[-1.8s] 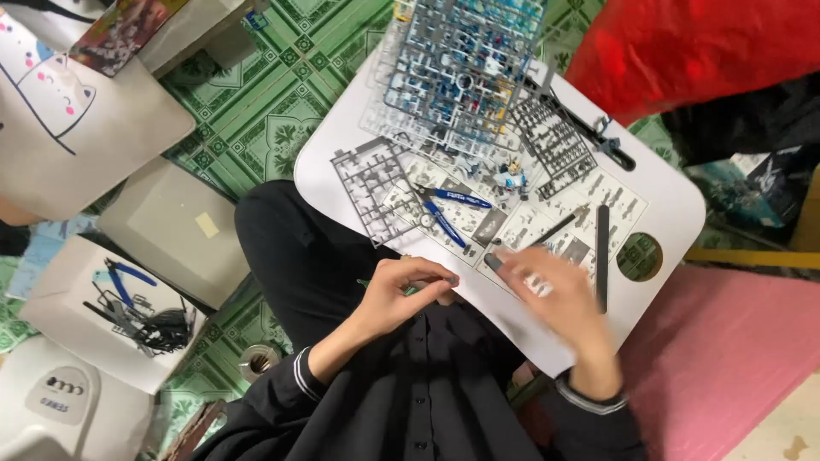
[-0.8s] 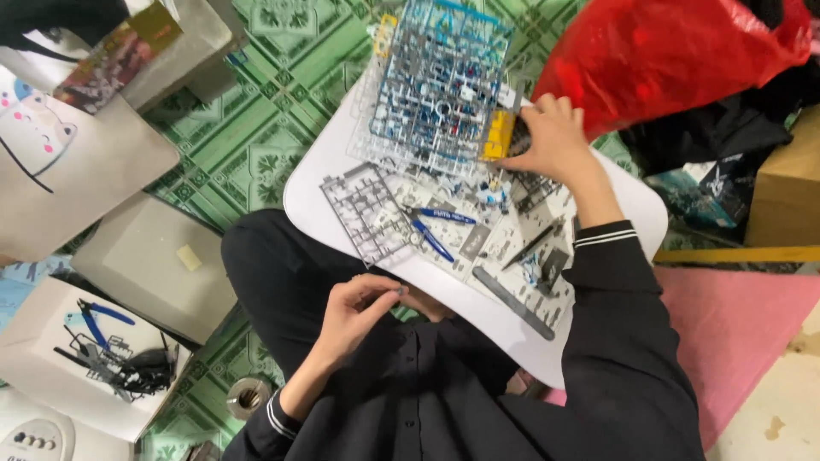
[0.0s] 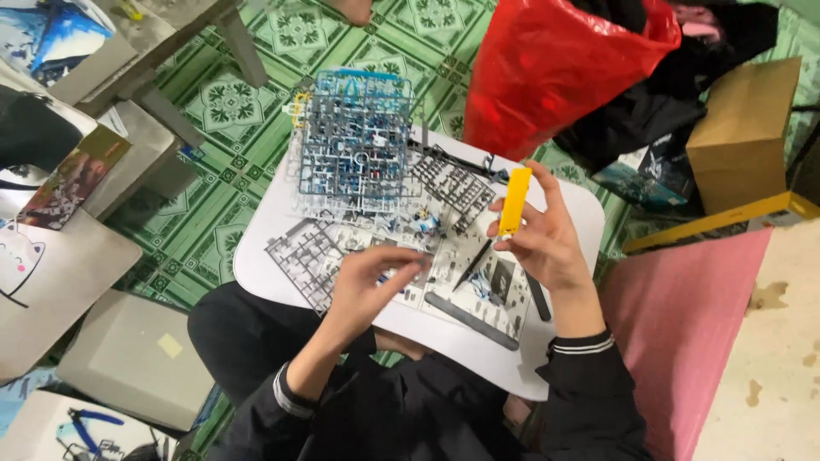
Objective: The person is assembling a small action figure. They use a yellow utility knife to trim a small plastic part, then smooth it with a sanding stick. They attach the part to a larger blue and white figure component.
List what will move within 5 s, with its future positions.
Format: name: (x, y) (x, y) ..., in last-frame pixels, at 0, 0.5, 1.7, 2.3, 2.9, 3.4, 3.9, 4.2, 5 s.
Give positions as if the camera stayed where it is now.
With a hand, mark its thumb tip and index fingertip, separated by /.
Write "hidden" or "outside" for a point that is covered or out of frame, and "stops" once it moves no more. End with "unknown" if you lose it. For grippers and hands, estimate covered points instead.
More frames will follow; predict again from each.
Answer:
yellow plastic parts separator: (515, 201) (541, 234) (516, 320) (513, 327) (503, 321) (489, 328) (487, 328) (477, 318) (470, 289)
small gray plastic part: (427, 261) (461, 246) (474, 301) (469, 299) (453, 297) (456, 299) (452, 309) (443, 298) (450, 298)
left hand: (420, 269)/(423, 254) (458, 250)/(458, 236) (469, 306)/(475, 294) (465, 304)/(470, 295) (452, 307)/(456, 291) (442, 310)/(452, 298) (442, 318)/(450, 304) (440, 305)/(441, 293) (445, 301)/(447, 292)
right hand: (512, 237)/(533, 165) (541, 240)/(543, 224) (494, 312)/(500, 310) (488, 312)/(495, 315) (497, 323)/(504, 276) (478, 319)/(486, 298) (471, 318)/(473, 300) (466, 310)/(467, 294) (454, 302)/(457, 287)

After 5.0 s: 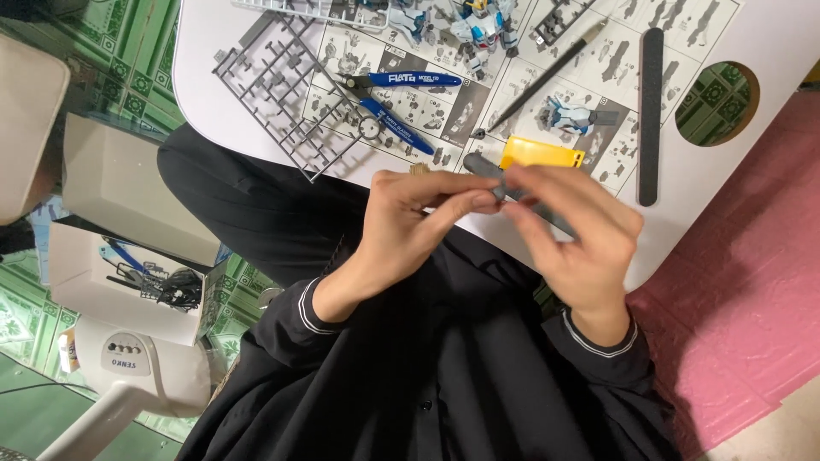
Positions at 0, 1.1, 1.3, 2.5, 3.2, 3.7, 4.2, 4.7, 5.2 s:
black sanding stick: (650, 117) (650, 117) (650, 117) (650, 117) (647, 101) (535, 230) (518, 246) (512, 241) (531, 248)
small gray plastic part: (500, 192) (465, 171) (453, 184) (428, 208) (419, 221) (418, 237) (409, 238) (399, 229) (409, 231)
left hand: (489, 199)/(496, 181) (458, 169)/(461, 164) (444, 186)/(447, 182) (419, 213)/(422, 203) (410, 235)/(414, 216) (411, 249)/(416, 230) (407, 255)/(401, 232) (387, 239)/(392, 222) (403, 251)/(401, 223)
right hand: (505, 197)/(515, 171) (537, 147)/(534, 145) (491, 179)/(502, 165) (442, 203)/(434, 200) (640, 124)/(655, 95) (534, 250)/(537, 217) (522, 253)/(500, 237) (511, 245)/(492, 232) (529, 255)/(519, 234)

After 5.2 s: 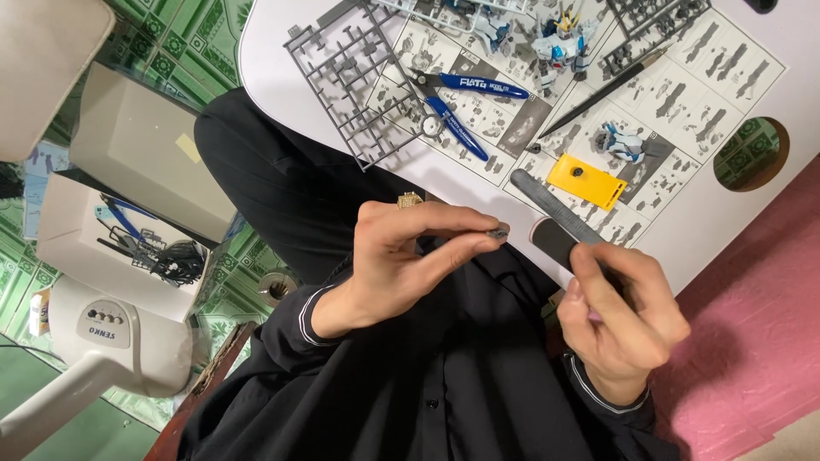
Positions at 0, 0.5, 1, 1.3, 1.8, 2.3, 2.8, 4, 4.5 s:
black sanding stick: (584, 264) (576, 269) (580, 272) (575, 265) (564, 263) (561, 261) (599, 247) (571, 288) (568, 292)
small gray plastic part: (500, 232) (502, 241) (503, 243) (503, 243) (494, 234) (495, 234) (513, 244) (514, 283) (511, 289)
left hand: (491, 249)/(492, 223) (497, 257)/(495, 231) (497, 260)/(495, 238) (491, 263)/(490, 242) (485, 242)/(483, 229) (484, 238)/(484, 234) (498, 252)/(497, 246) (495, 285)/(495, 281) (498, 288)/(494, 284)
right hand: (587, 270)/(582, 249) (579, 270)/(568, 251) (581, 278)/(576, 257) (587, 271)/(573, 252) (566, 271)/(556, 246) (569, 268)/(554, 246) (556, 269)/(562, 250) (555, 286)/(558, 276) (557, 295)/(549, 288)

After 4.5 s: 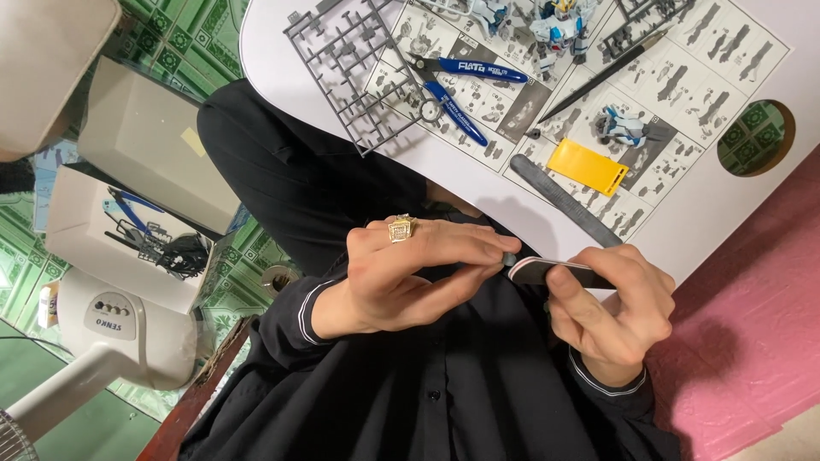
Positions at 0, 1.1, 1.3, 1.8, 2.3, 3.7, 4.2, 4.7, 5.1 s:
black sanding stick: (570, 273) (679, 164) (671, 163) (683, 164) (701, 177) (609, 205) (602, 176) (588, 133) (619, 162)
small gray plastic part: (509, 259) hidden hidden hidden hidden (515, 127) stops
small dark round plastic part: (581, 155) (581, 155) (581, 155) (581, 155) hidden hidden hidden (534, 235) (532, 248)
left hand: (496, 259)/(492, 254) (523, 146)/(522, 146) (530, 133)/(523, 130) (605, 147)/(609, 125) (614, 165)/(633, 159) (532, 195)/(540, 184) (530, 190)/(544, 175) (535, 251)/(533, 218) (533, 256)/(533, 231)
right hand: (559, 276)/(551, 269) (673, 163)/(692, 131) (663, 162)/(684, 132) (671, 166)/(693, 135) (674, 175)/(696, 144) (547, 202)/(548, 207) (535, 194)/(543, 195) (580, 145)/(590, 169) (594, 169)/(616, 141)

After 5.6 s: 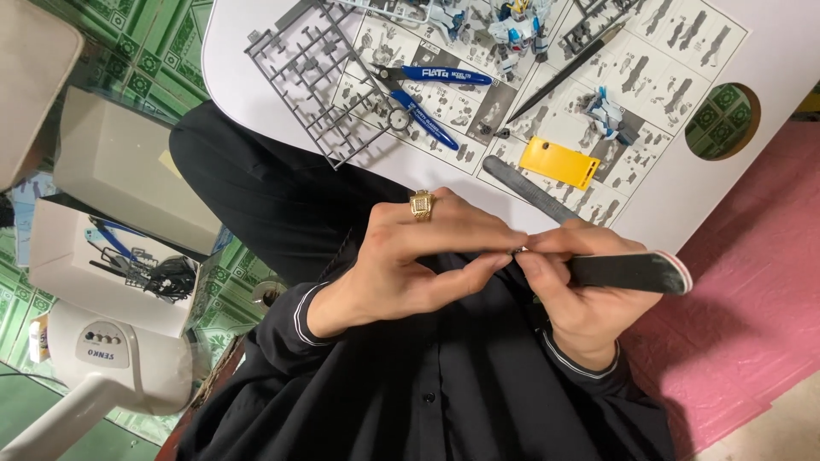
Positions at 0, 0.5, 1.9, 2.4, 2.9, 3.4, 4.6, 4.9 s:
black sanding stick: (618, 271) (578, 245) (537, 236) (550, 204) (663, 149) (662, 166) stops
small dark round plastic part: (518, 251) (505, 234) (481, 219) (460, 210) (445, 205) (426, 196) (472, 235) (472, 237)
tiny gray plastic insert: (545, 145) (545, 145) (545, 145) (545, 145) (545, 145) (548, 141) (478, 236) (476, 237)
left hand: (504, 258)/(517, 237) (500, 239)/(501, 228) (480, 227)/(482, 211) (459, 213)/(461, 204) (442, 201)/(453, 196) (423, 206)/(430, 185) (468, 245)/(470, 225) (467, 243)/(472, 227)
right hand: (525, 245)/(532, 246) (568, 279)/(571, 183) (519, 232)/(534, 199) (545, 200)/(558, 174) (656, 154)/(679, 134) (550, 143)/(552, 131) (477, 231)/(484, 242) (479, 233)/(482, 244)

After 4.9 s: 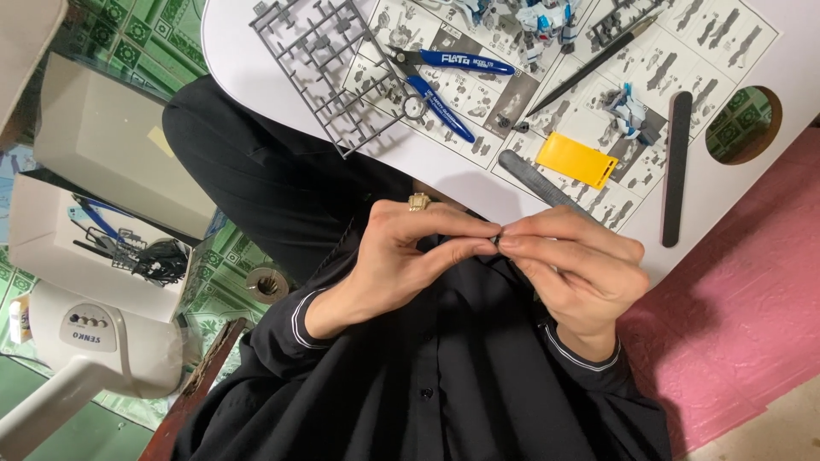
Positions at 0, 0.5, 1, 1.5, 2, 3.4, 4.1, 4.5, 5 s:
small dark round plastic part: (496, 239) (490, 237) (489, 237) (493, 221) (510, 197) (535, 191) (505, 229) (487, 232) (459, 217)
tiny gray plastic insert: (500, 239) (493, 236) hidden hidden hidden (543, 182) hidden hidden hidden
left hand: (490, 246)/(498, 230) (488, 241)/(496, 227) (486, 243)/(495, 227) (491, 227)/(497, 213) (510, 204)/(517, 189) (536, 192)/(540, 179) (498, 232)/(506, 225) (478, 235)/(485, 230) (452, 224)/(456, 215)
right hand: (502, 236)/(505, 247) (495, 236)/(502, 233) (493, 232)/(494, 240) (498, 214)/(498, 224) (513, 191)/(515, 196) (535, 188)/(543, 196) (504, 223)/(510, 232) (489, 224)/(492, 232) (459, 216)/(465, 217)

